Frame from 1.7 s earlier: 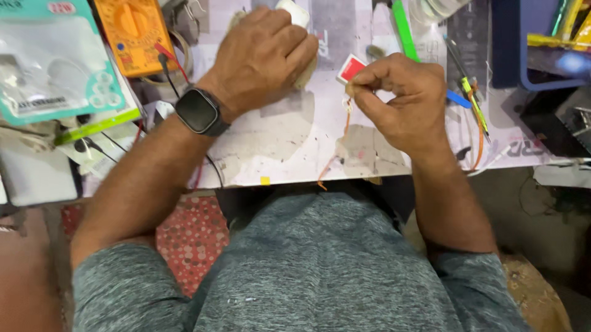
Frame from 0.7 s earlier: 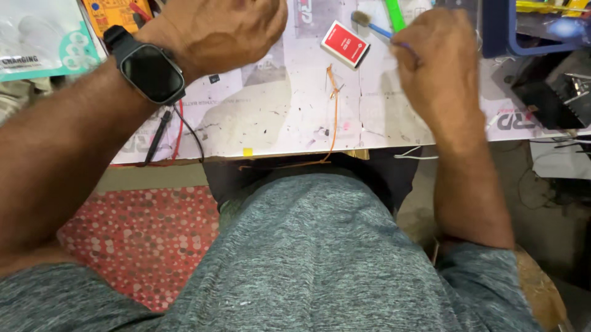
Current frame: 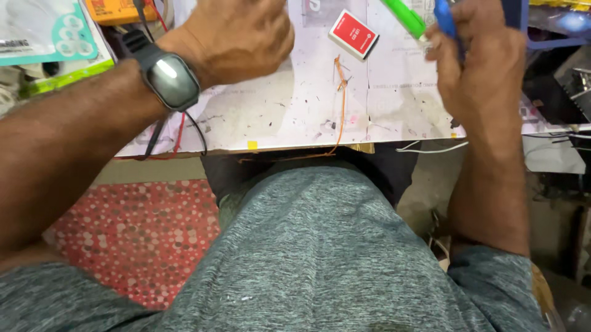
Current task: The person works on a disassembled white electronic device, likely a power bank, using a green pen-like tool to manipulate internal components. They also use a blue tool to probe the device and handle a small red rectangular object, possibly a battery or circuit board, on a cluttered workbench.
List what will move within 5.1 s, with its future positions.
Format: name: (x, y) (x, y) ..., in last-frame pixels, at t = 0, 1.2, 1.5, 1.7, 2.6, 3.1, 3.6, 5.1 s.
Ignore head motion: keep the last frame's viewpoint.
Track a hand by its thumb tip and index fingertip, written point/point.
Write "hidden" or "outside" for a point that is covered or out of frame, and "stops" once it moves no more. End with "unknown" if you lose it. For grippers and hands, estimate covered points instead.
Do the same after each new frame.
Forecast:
blue toothbrush: (447, 20) (341, 18) (337, 22) (341, 11) (322, 4) (330, 7) (332, 8) (336, 13)
left hand: (269, 43)/(266, 28) (298, 22)/outside (299, 21)/outside (298, 20)/outside (306, 18)/outside (303, 13)/outside (301, 17)/outside (299, 14)/outside
right hand: (440, 35)/(445, 14) (365, 47)/(352, 19) (364, 48)/(353, 19) (368, 49)/(360, 16) (340, 42)/(340, 9) (354, 42)/(352, 6) (359, 48)/(350, 14) (374, 50)/(357, 11)

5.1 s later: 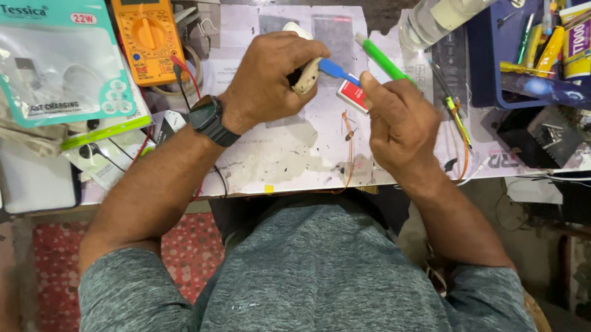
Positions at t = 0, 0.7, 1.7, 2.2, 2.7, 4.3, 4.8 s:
beige phone body without back cover: (307, 76) (305, 75) (306, 73) (310, 74) (354, 177) (288, 79) hidden
blue toothbrush: (353, 81) (368, 68) (337, 72) (383, 71) (404, 108) stops
left hand: (315, 74)/(325, 52) (316, 73)/(325, 51) (321, 77)/(329, 57) (322, 75)/(330, 56) (382, 169)/(395, 155) (275, 36)/(298, 52) unknown
right hand: (379, 100)/(366, 74) (373, 92)/(373, 72) (347, 96)/(349, 74) (375, 90)/(379, 69) (332, 140)/(343, 102) (466, 128)/(475, 118) (349, 143)/(350, 133)

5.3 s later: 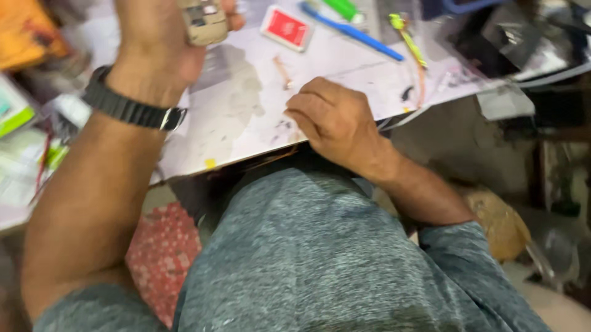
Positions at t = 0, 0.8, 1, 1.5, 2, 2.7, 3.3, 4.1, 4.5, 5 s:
white charging cable: (408, 118) (428, 129) (472, 103) (346, 1) outside (355, 113) (352, 117) (352, 122) stops
right hand: (293, 109)/(296, 102) (469, 80)/(483, 80) (488, 74)/(488, 72) (331, 19)/(348, 6) (319, 8)/outside (332, 4)/(326, 8) (328, 4)/(321, 9) (311, 21)/(313, 5) (313, 11)/(314, 4) (311, 15)/(313, 6)

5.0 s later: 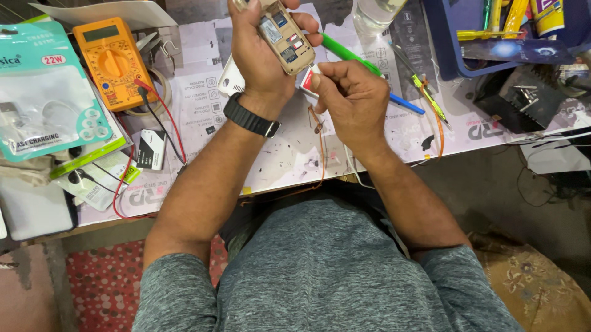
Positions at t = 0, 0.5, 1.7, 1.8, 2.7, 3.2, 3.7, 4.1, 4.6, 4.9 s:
beige phone body without back cover: (280, 33) (302, 38) (288, 39) (285, 37) (269, 29) (265, 33) stops
white charging cable: (353, 166) (367, 156) (363, 153) (364, 156) (362, 160) (356, 161) (353, 159) (352, 158) stops
left hand: (250, 3)/outside outside/(299, 14) (270, 17)/(280, 7) (265, 15)/(274, 1) (255, 6)/outside (253, 4)/outside (248, 4)/outside (245, 7)/outside (242, 3)/outside (246, 2)/outside
right hand: (317, 77)/(319, 71) (320, 53)/(319, 32) (324, 53)/(334, 34) (316, 58)/(325, 44) (315, 65)/(321, 55) (310, 69)/(312, 63) (310, 65)/(313, 59) (309, 67)/(310, 62) stops

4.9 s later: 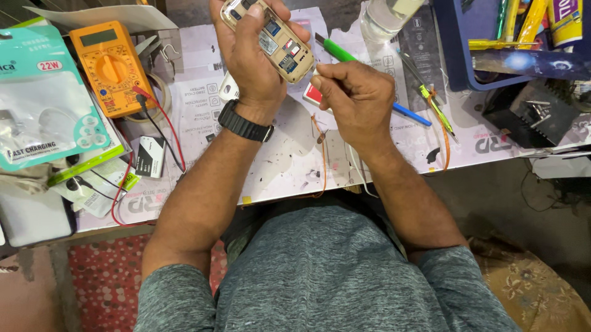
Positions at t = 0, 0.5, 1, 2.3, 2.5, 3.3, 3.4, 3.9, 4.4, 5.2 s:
beige phone body without back cover: (269, 39) (271, 37) (271, 39) (274, 38) (274, 40) (279, 44) (283, 44) (286, 47) (288, 49) (282, 43)
left hand: (255, 8)/outside (255, 10)/outside (255, 12)/outside (258, 10)/outside (259, 13)/outside (260, 11)/(256, 7) (262, 10)/(260, 9) (251, 13)/(277, 21) (265, 20)/(275, 19) (240, 9)/(280, 20)

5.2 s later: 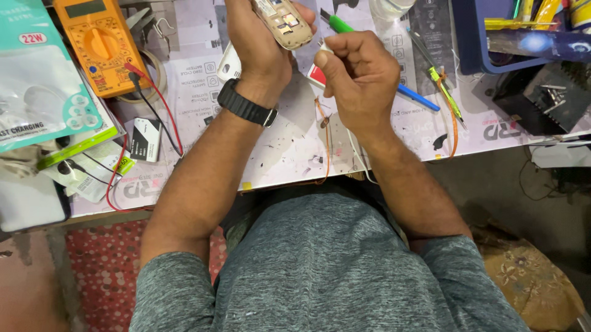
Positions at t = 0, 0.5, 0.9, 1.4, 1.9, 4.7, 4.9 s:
beige phone body without back cover: (284, 21) (292, 17) (294, 17) (290, 20) (291, 22) (269, 8) (265, 5)
green utility knife: (340, 25) (340, 25) (340, 25) (340, 25) (340, 25) (380, 21) (371, 34)
white charging cable: (358, 157) (358, 155) (358, 155) (362, 160) (368, 161) (421, 161) (421, 161)
right hand: (322, 55)/(328, 45) (320, 56)/(329, 40) (319, 58)/(323, 44) (319, 60)/(325, 56) (323, 59)/(327, 56) (383, 40)/(397, 29) (369, 64)/(370, 50)

